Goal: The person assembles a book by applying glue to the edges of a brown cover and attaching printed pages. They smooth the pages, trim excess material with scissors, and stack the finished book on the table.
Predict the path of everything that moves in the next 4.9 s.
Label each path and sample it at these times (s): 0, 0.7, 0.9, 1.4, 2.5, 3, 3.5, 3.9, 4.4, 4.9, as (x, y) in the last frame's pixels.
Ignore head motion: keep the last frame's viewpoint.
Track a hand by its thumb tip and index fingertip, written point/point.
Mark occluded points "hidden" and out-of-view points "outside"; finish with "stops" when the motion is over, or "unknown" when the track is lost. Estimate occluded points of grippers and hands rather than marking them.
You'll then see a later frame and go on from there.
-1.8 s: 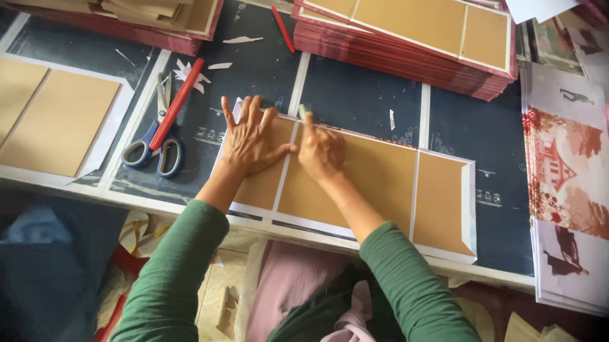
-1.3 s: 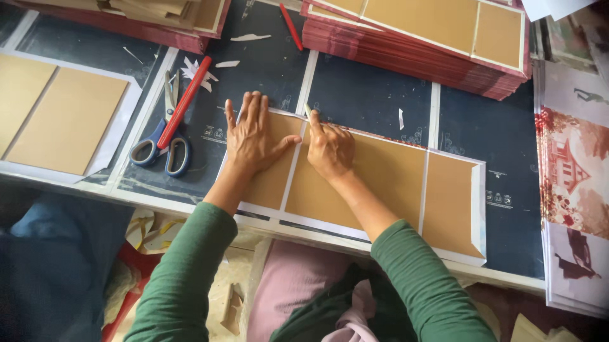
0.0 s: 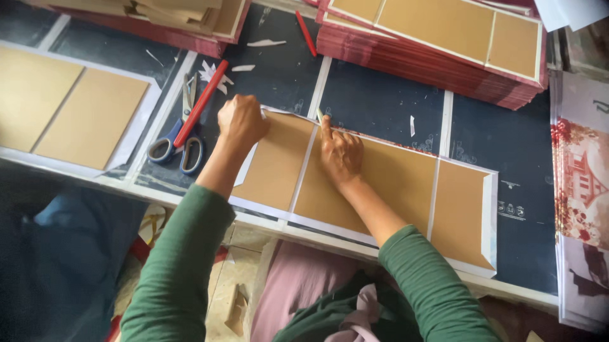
tri-fold cover with brown boards and printed front: (364, 188) (368, 190) (365, 188) (377, 185) (375, 190) (381, 188) (381, 188) (404, 186) stops
pale green bone folder: (322, 121) (326, 119) (294, 116) (326, 124) (260, 128) (352, 126) (361, 130) stops
blue-handled scissors: (183, 128) (183, 128) (183, 128) (183, 128) (183, 128) (183, 128) (266, 169) (319, 178) (339, 173) (311, 155)
left hand: (262, 125)/(255, 124) (286, 132)/(285, 114) (287, 131)/(283, 119) (293, 146)/(282, 129) (262, 162)/(260, 151) (252, 149)/(232, 136) (267, 161)/(269, 171) (275, 146)/(278, 135) (284, 136)/(282, 138) (249, 143)/(255, 137)
right hand: (328, 144)/(327, 125) (325, 145)/(326, 123) (302, 143)/(301, 119) (333, 146)/(336, 126) (282, 150)/(274, 130) (362, 135)/(374, 132) (272, 204)/(274, 177) (336, 217)/(338, 187) (363, 206)/(361, 176) (336, 189)/(331, 155)

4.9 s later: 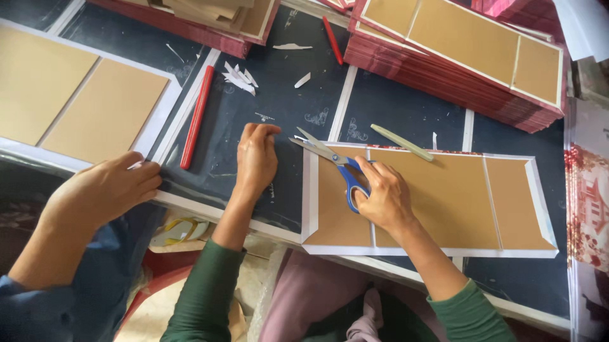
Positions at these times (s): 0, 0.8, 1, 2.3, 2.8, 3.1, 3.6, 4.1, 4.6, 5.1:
tri-fold cover with brown boards and printed front: (428, 201) (428, 201) (430, 202) (378, 204) (379, 233) (396, 181) (383, 218) (375, 204) (358, 209) (364, 211)
pale green bone folder: (402, 143) (402, 143) (402, 143) (402, 143) (402, 143) (402, 143) (402, 143) (552, 197) (523, 261) (556, 244)
blue-handled scissors: (341, 163) (346, 125) (336, 92) (359, 93) stops
left hand: (273, 145)/(280, 140) (291, 153)/(285, 127) (330, 178)/(311, 144) (401, 207)/(408, 151) (398, 237)/(398, 183) (417, 184)/(422, 143) (461, 234)/(474, 228) (452, 229)/(445, 185) (489, 257)/(473, 210) (466, 266)/(457, 227)
right hand: (359, 198)/(357, 164) (365, 153)/(358, 130) (353, 116)/(350, 86) (469, 211)/(490, 168) (424, 253)/(421, 182) (447, 209)/(468, 152) (489, 260)/(526, 242) (533, 206)/(537, 193) (513, 272)/(506, 258) (537, 260)/(534, 241)

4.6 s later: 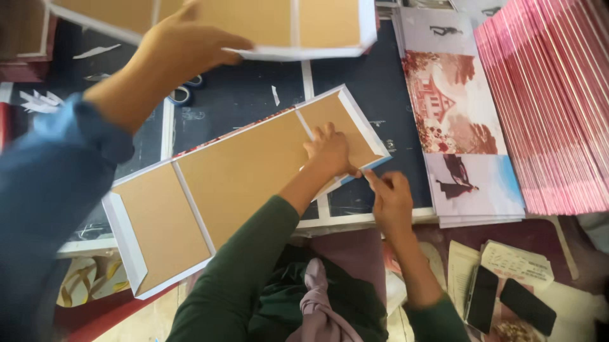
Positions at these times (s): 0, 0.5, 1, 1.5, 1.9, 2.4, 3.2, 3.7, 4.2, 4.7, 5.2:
tri-fold cover with brown boards and printed front: (249, 185) (249, 185) (252, 165) (266, 154) (261, 154) (264, 151) (269, 148) (270, 148) (270, 147) (269, 143) (263, 144)
pale green bone folder: (366, 175) (389, 149) (384, 161) (397, 149) (340, 175) (347, 161) (317, 178) (260, 199) (301, 180) (253, 189) (175, 224)
left hand: (360, 182)/(337, 145) (339, 198)/(324, 167) (318, 190)/(307, 159) (325, 185)/(316, 152) (324, 184)/(317, 152) (312, 185)/(303, 154) (270, 200)/(266, 167) (245, 218)/(238, 180) (221, 223)/(215, 191) (197, 227)/(187, 201) (159, 239)/(149, 212)
right hand: (380, 187)/(371, 177) (400, 168)/(390, 152) (387, 184)/(390, 166) (404, 169)/(403, 152) (351, 188)/(348, 182) (354, 186)/(348, 172) (323, 203)/(315, 186) (279, 220)/(267, 204) (300, 203)/(293, 185) (264, 218)/(253, 202) (197, 239)/(182, 227)

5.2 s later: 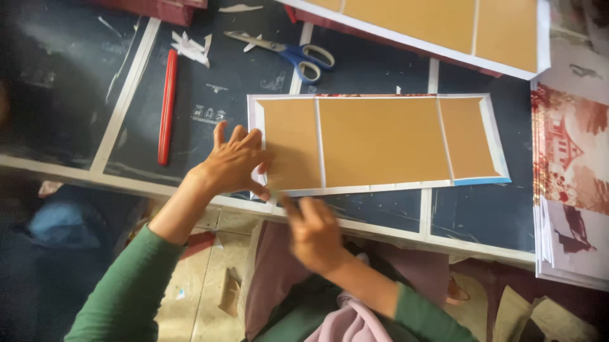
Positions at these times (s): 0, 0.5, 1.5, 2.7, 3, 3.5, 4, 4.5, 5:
tri-fold cover with brown boards and printed front: (381, 143) (383, 142) (381, 140) (385, 143) (377, 147) (415, 146) (388, 184) (390, 179) (384, 177)
pale green bone folder: (281, 198) (320, 168) (303, 181) (369, 159) (471, 181) (596, 227) (366, 172) (347, 170) (322, 194)
left hand: (263, 208)/(259, 179) (261, 196)/(266, 154) (270, 207)/(267, 156) (278, 227)/(301, 198) (324, 170)/(327, 108) (343, 136)/(339, 144) (339, 254)/(351, 238) (306, 208)/(306, 189) (295, 194)/(293, 165)
right hand: (301, 219)/(291, 203) (331, 193)/(325, 176) (297, 203)/(312, 167) (381, 191)/(375, 178) (471, 201)/(476, 186) (582, 249)/(601, 233) (374, 189)/(365, 167) (345, 190)/(347, 163) (319, 210)/(325, 182)

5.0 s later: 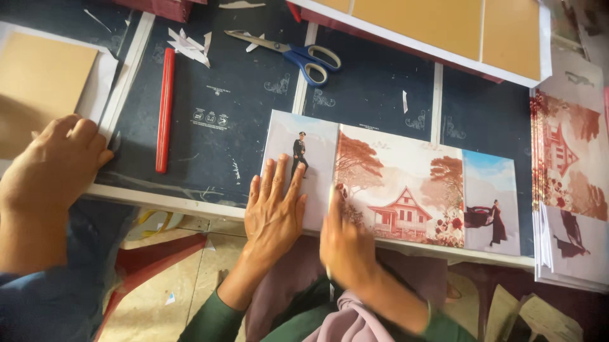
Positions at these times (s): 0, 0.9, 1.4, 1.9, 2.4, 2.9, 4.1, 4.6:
tri-fold cover with brown boards and printed front: (398, 185) (372, 188) (362, 185) (353, 180) (347, 180) (339, 176) (580, 161) (580, 161)
pale green bone folder: (333, 201) (465, 233) (497, 144) (476, 241) (478, 200) (500, 227) (588, 321) outside
left hand: (305, 201)/(303, 171) (304, 201)/(304, 169) (299, 201)/(300, 170) (257, 184)/(258, 153) (258, 185)/(259, 154) (252, 187)/(256, 156) (279, 182)/(250, 144) (340, 173)/(329, 137)
right hand: (330, 219)/(337, 189) (464, 256)/(471, 232) (499, 167)/(493, 152) (499, 256)/(482, 238) (484, 228)/(475, 198) (504, 258)/(503, 230) (582, 301)/(571, 309) (599, 99)/outside

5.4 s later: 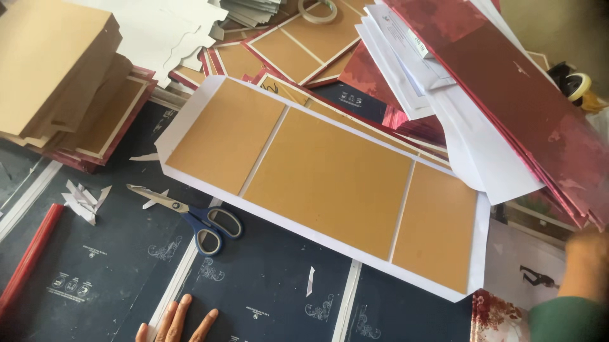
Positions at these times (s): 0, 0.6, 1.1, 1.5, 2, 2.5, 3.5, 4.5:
left hand: (214, 336)/(215, 311) outside/(215, 308) outside/(212, 322) outside/(191, 332) outside outside outside outside

